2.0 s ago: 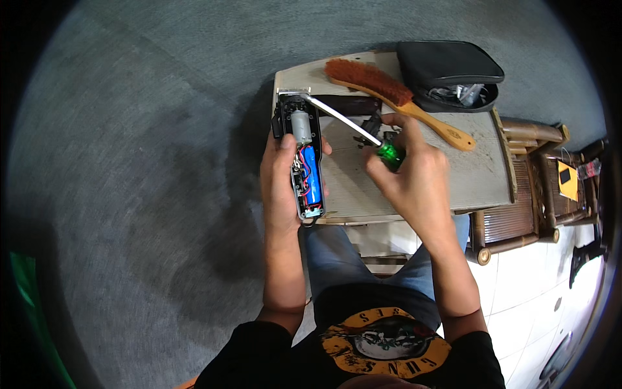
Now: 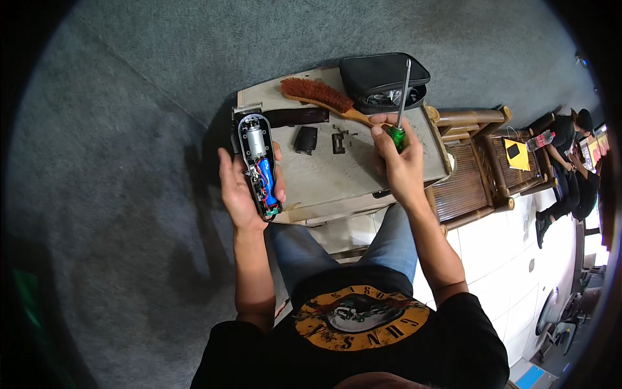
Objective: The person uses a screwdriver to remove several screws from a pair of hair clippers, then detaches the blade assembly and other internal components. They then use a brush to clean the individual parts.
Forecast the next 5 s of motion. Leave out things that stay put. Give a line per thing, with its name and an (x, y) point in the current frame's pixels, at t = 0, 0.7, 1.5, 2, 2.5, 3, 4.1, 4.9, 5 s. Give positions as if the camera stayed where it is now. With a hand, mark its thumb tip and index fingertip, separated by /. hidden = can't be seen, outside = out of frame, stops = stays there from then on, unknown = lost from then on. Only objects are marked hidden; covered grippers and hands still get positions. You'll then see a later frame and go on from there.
black hair clipper body: (259, 163) (257, 176) (273, 173) (278, 173) stops
green-handled screwdriver: (400, 117) (379, 123) (344, 149) (343, 152) (331, 149) (361, 129) stops
small black slotted plate: (338, 143) (338, 143) (338, 143) (338, 143) (335, 152) (352, 159) (348, 155) stops
large silver clipper blade: (247, 108) (244, 125) (262, 125) (268, 126) stops
left hand: (218, 149)/(267, 136) (229, 153)/(276, 129) (263, 147)/(280, 134) (273, 153)/(285, 136) stops
right hand: (374, 130)/(371, 125) (368, 144)/(368, 136) (354, 164)/(350, 151) (352, 164)/(349, 153) (337, 165)/(341, 146) (350, 154)/(356, 149) (359, 161)/(352, 147) (353, 164)/(355, 155) (353, 165)/(355, 155)

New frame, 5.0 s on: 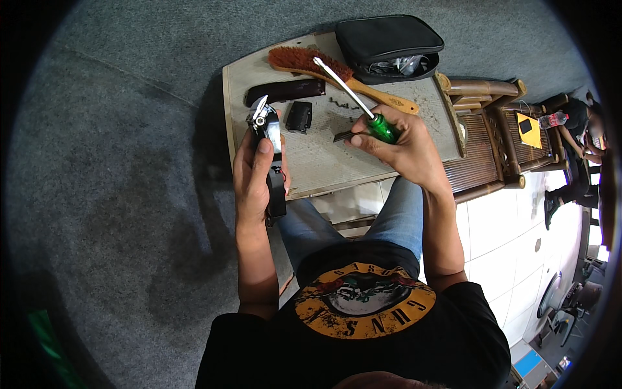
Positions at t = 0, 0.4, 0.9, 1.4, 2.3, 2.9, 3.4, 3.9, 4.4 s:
black hair clipper body: (272, 159) (273, 158) (272, 159) (274, 160) (271, 163) (269, 162) (269, 165) (266, 161) (263, 167)
large silver clipper blade: (258, 105) (258, 105) (258, 105) (264, 108) (256, 114) (250, 114) (250, 118) (250, 110) (241, 117)
left hand: (265, 138)/(276, 115) (265, 138)/(276, 115) (264, 138)/(276, 116) (272, 142)/(280, 117) (291, 149)/(278, 112) (262, 150)/(271, 114) (282, 145)/(274, 121) (253, 134)/(268, 124) (242, 142)/(274, 123)
right hand: (353, 143)/(356, 131) (353, 142)/(358, 130) (356, 137)/(354, 124) (361, 133)/(363, 122) (362, 125)/(371, 121) (362, 127)/(368, 120) (362, 127)/(371, 124) (360, 125)/(368, 122) (359, 125)/(367, 120)

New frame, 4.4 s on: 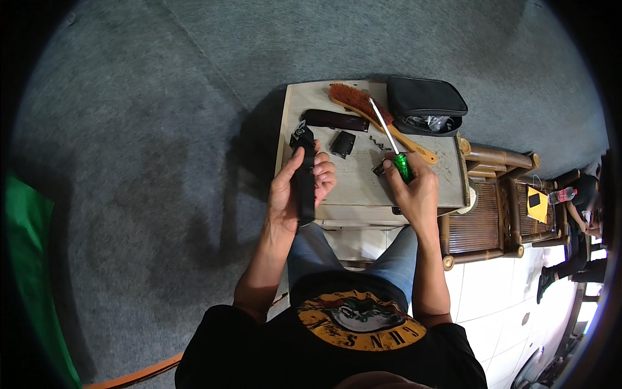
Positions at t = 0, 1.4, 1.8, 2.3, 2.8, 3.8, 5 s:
black hair clipper body: (304, 174) (294, 176) (284, 189) (269, 205) (270, 210) (287, 192) (302, 186)
green-handled screwdriver: (392, 143) (383, 144) (355, 112) (335, 102) (323, 103) (332, 98) (386, 182)
long dark clipper cover: (336, 121) (336, 121) (336, 121) (330, 110) (316, 111) (300, 118) (300, 118)
small black plastic cap: (343, 144) (343, 144) (343, 144) (343, 144) (343, 144) (318, 108) (321, 106)
large silver clipper blade: (299, 128) (289, 128) (279, 144) (263, 159) (265, 164) (278, 146) (316, 153)
left hand: (294, 148)/(323, 142) (278, 134)/(314, 135) (269, 149)/(304, 150) (254, 168)/(291, 166) (255, 172)/(291, 172) (272, 148)/(300, 149) (301, 143)/(329, 157)
right hand: (388, 163)/(395, 161) (391, 165)/(397, 149) (356, 126)/(364, 115) (342, 120)/(350, 101) (317, 117)/(340, 108) (328, 116)/(340, 99) (401, 199)/(388, 180)

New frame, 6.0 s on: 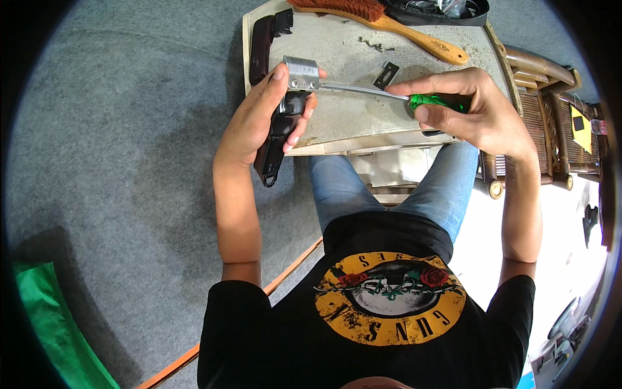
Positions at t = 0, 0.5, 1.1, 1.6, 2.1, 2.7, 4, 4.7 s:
black hair clipper body: (285, 119) (289, 121) (286, 112) (284, 103) (282, 97) (283, 96) (276, 99) (276, 103)
green-handled screwdriver: (398, 97) (406, 103) (400, 83) (402, 71) (395, 63) (396, 62) (385, 75) (396, 81)
large silver clipper blade: (301, 75) (321, 80) (320, 65) (322, 57) (318, 52) (318, 52) (308, 54) (317, 58)
left hand: (278, 63)/(325, 76) (312, 75)/(334, 88) (315, 59)/(326, 79) (315, 40)/(331, 64) (312, 39)/(324, 63) (314, 33)/(326, 57) (301, 42)/(317, 69) (315, 49)/(321, 69)
right hand: (420, 116)/(395, 98) (418, 116)/(399, 100) (427, 97)/(436, 78) (425, 82)/(426, 57) (423, 71)/(425, 57) (422, 71)/(422, 51) (404, 93)/(395, 74) (409, 83)/(396, 85)

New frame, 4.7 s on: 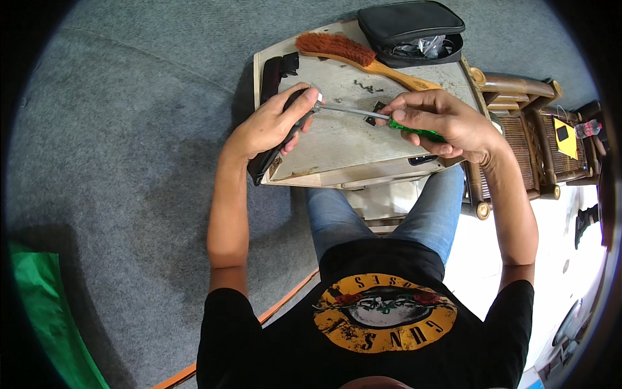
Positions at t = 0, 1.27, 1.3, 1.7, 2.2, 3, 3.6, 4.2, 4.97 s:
black hair clipper body: (282, 136) (278, 138) (278, 138) (277, 137) (277, 136) (281, 126) (285, 115) stops
green-handled screwdriver: (382, 117) (370, 113) (371, 114) (370, 110) (370, 108) (376, 100) (380, 93) (379, 94) (384, 89)
left hand: (316, 90)/(319, 108) (312, 81)/(317, 103) (312, 81)/(318, 103) (315, 81)/(315, 103) (318, 82)/(312, 104) (326, 70)/(316, 97) (334, 62)/(321, 88) (332, 61)/(320, 88) (337, 62)/(323, 85)
right hand: (392, 118)/(383, 121) (389, 124)/(398, 109) (390, 125)/(398, 110) (391, 118)/(401, 108) (391, 118)/(397, 102) (394, 110)/(397, 93) (395, 108)/(405, 91) (392, 111)/(401, 92) (405, 103)/(400, 85)

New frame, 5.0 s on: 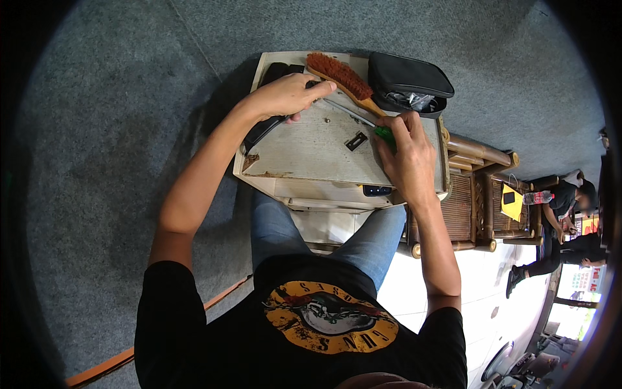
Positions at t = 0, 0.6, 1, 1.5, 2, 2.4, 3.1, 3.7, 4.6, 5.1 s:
black hair clipper body: (274, 119) (282, 125) (278, 124) (279, 123) (281, 125) (289, 149) (282, 147) (273, 153) (274, 180) (271, 159)
green-handled screwdriver: (369, 124) (325, 94) (334, 86) (341, 85) (363, 92) (321, 113) (350, 99) (303, 99) (270, 102) (335, 117)
large silver clipper blade: hidden hidden hidden (314, 98) (307, 91) (313, 109) (331, 107) (301, 118) stops
small silver cutter blade: hidden hidden hidden hidden hidden hidden (298, 103) (276, 106) (309, 119) (326, 127)
left hand: (338, 88)/(315, 103) (330, 81)/(316, 105) (326, 83)/(322, 106) (323, 81)/(318, 106) (309, 69)/(315, 101) (306, 86)/(315, 117) (279, 84)/(310, 110) (253, 99)/(289, 109) (255, 113)/(284, 112) (251, 103)/(284, 117)
right hand: (383, 140)/(385, 125) (318, 107)/(328, 105) (313, 103)/(320, 106) (330, 103)/(341, 101) (351, 106)/(356, 99) (313, 124)/(322, 104) (339, 111)/(346, 117) (312, 114)/(319, 110) (276, 127)/(292, 124) (334, 132)/(346, 131)

